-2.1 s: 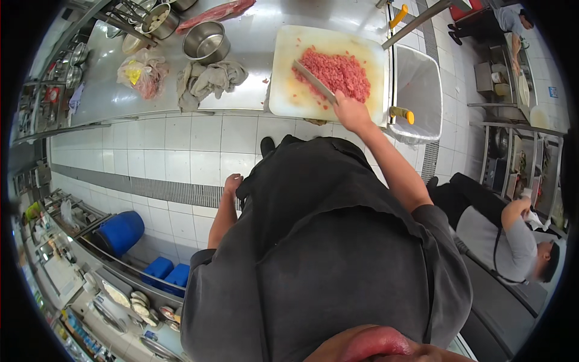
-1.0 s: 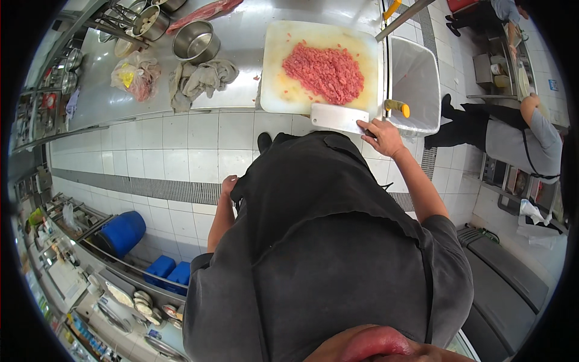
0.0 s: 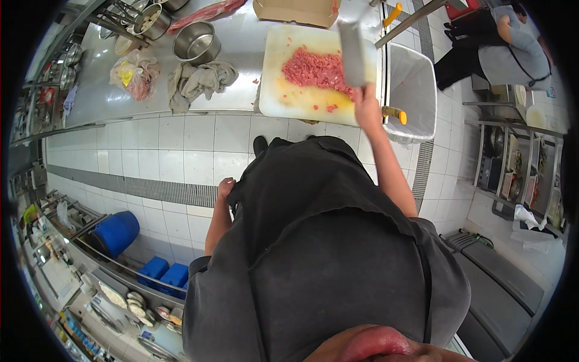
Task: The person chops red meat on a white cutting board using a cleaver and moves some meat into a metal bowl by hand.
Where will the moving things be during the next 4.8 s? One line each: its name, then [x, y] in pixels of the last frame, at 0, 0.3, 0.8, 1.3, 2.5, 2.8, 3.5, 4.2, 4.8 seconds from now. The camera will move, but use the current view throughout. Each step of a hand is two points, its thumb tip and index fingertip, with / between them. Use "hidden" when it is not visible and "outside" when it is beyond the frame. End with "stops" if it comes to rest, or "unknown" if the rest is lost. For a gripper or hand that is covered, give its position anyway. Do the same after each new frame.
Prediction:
steel cleaver with dark handle: [354, 59] [349, 61] [334, 72] [324, 77] [324, 77] [325, 79] [358, 69] [357, 54] [345, 65]
left hand: [235, 180]/[232, 179] [235, 174]/[233, 173] [232, 176]/[230, 173] [231, 195]/[228, 191] [220, 165]/[219, 161] [220, 157]/[220, 153] [223, 163]/[222, 158] [225, 174]/[228, 173] [227, 170]/[225, 167]
right hand: [354, 90]/[360, 88] [355, 95]/[362, 92] [343, 101]/[347, 94] [328, 26]/[325, 16] [340, 114]/[343, 96] [339, 116]/[342, 95] [354, 99]/[362, 96] [360, 90]/[368, 86] [347, 93]/[355, 91]

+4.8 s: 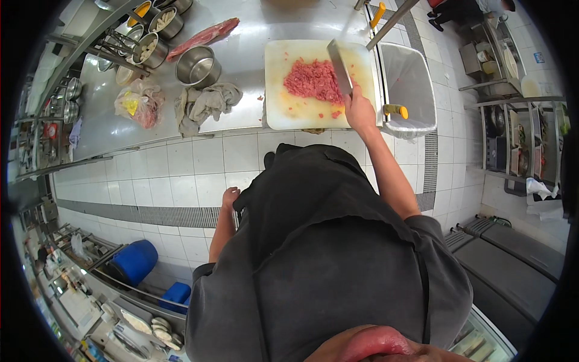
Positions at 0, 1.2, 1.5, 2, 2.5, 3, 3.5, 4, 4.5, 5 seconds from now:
steel cleaver with dark handle: [340, 70] [342, 64] [331, 66] [322, 78] [312, 80] [313, 65] [316, 79] [317, 90] [316, 73] [310, 82]
right hand: [347, 97]/[354, 94] [343, 94]/[350, 94] [335, 97]/[342, 96] [332, 102]/[340, 100] [324, 100]/[332, 97] [322, 99]/[330, 97] [328, 105]/[336, 103] [330, 110]/[338, 108] [327, 108]/[334, 106] [325, 109]/[332, 106]

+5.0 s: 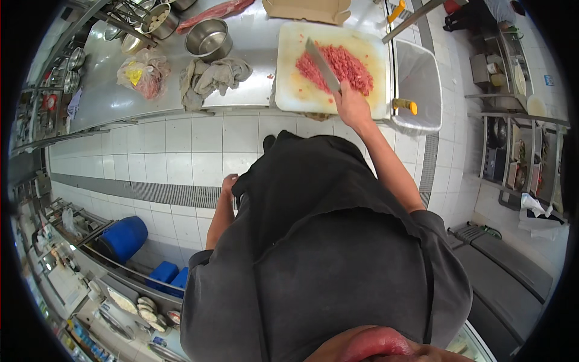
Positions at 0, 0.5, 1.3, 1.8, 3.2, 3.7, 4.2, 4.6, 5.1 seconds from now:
steel cleaver with dark handle: [324, 67] [317, 78] [363, 68] [363, 45] [354, 68] [354, 64] [381, 71] [362, 81] [377, 84]
right hand: [337, 95]/[344, 93] [334, 99]/[340, 97] [357, 92]/[362, 94] [359, 80]/[367, 78] [363, 91]/[369, 90] [369, 82]/[375, 83] [376, 103]/[381, 103] [370, 106]/[377, 105] [382, 106]/[387, 108]

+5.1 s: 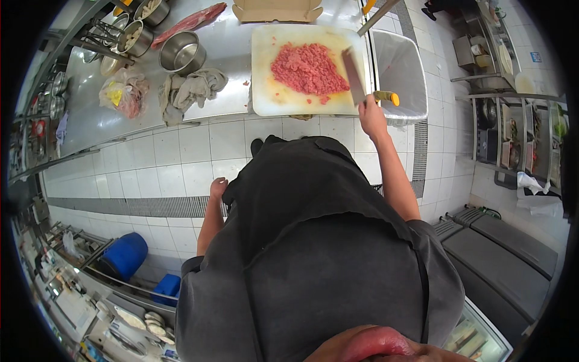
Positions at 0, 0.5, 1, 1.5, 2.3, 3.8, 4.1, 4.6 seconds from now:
steel cleaver with dark handle: [354, 77] [308, 57] [298, 48] [297, 64] [300, 71] [298, 72] [297, 71] [295, 66]
right hand: [361, 100]/[367, 100] [324, 84]/[330, 82] [313, 82]/[320, 79] [313, 86]/[320, 84] stops

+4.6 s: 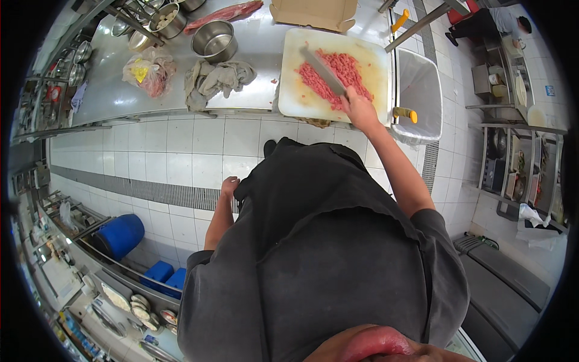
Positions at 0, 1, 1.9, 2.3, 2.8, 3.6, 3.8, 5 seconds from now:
steel cleaver with dark handle: [324, 72] [328, 110] [350, 83] [334, 70] [330, 63] [308, 61] [323, 79] [322, 64]
pile of minced red meat: [334, 77] [334, 77] [330, 70] [337, 73] [337, 73] [337, 73] [345, 74] [337, 72]
right hand: [341, 97]/[348, 95] [352, 134]/[350, 122] [374, 95]/[373, 101] [344, 90]/[351, 90] [338, 87]/[344, 88] [322, 90]/[331, 89] [333, 101]/[339, 99] [331, 97]/[338, 95]

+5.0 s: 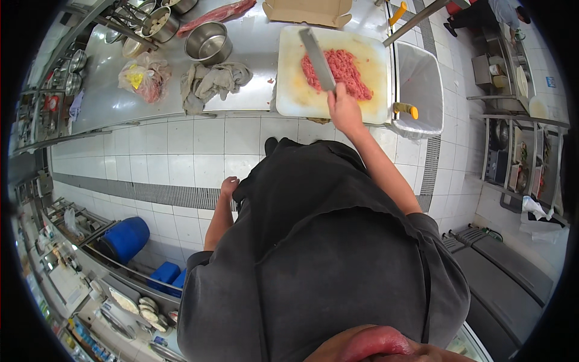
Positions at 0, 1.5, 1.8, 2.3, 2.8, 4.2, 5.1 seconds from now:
steel cleaver with dark handle: [318, 62] [316, 91] [331, 91] [326, 84] [330, 87] [364, 77] [350, 57]
right hand: [329, 95]/[336, 92] [340, 108]/[346, 104] [355, 105]/[360, 102] [355, 101]/[359, 99] [356, 100]/[360, 98] [363, 94]/[365, 98] [355, 91]/[361, 89]

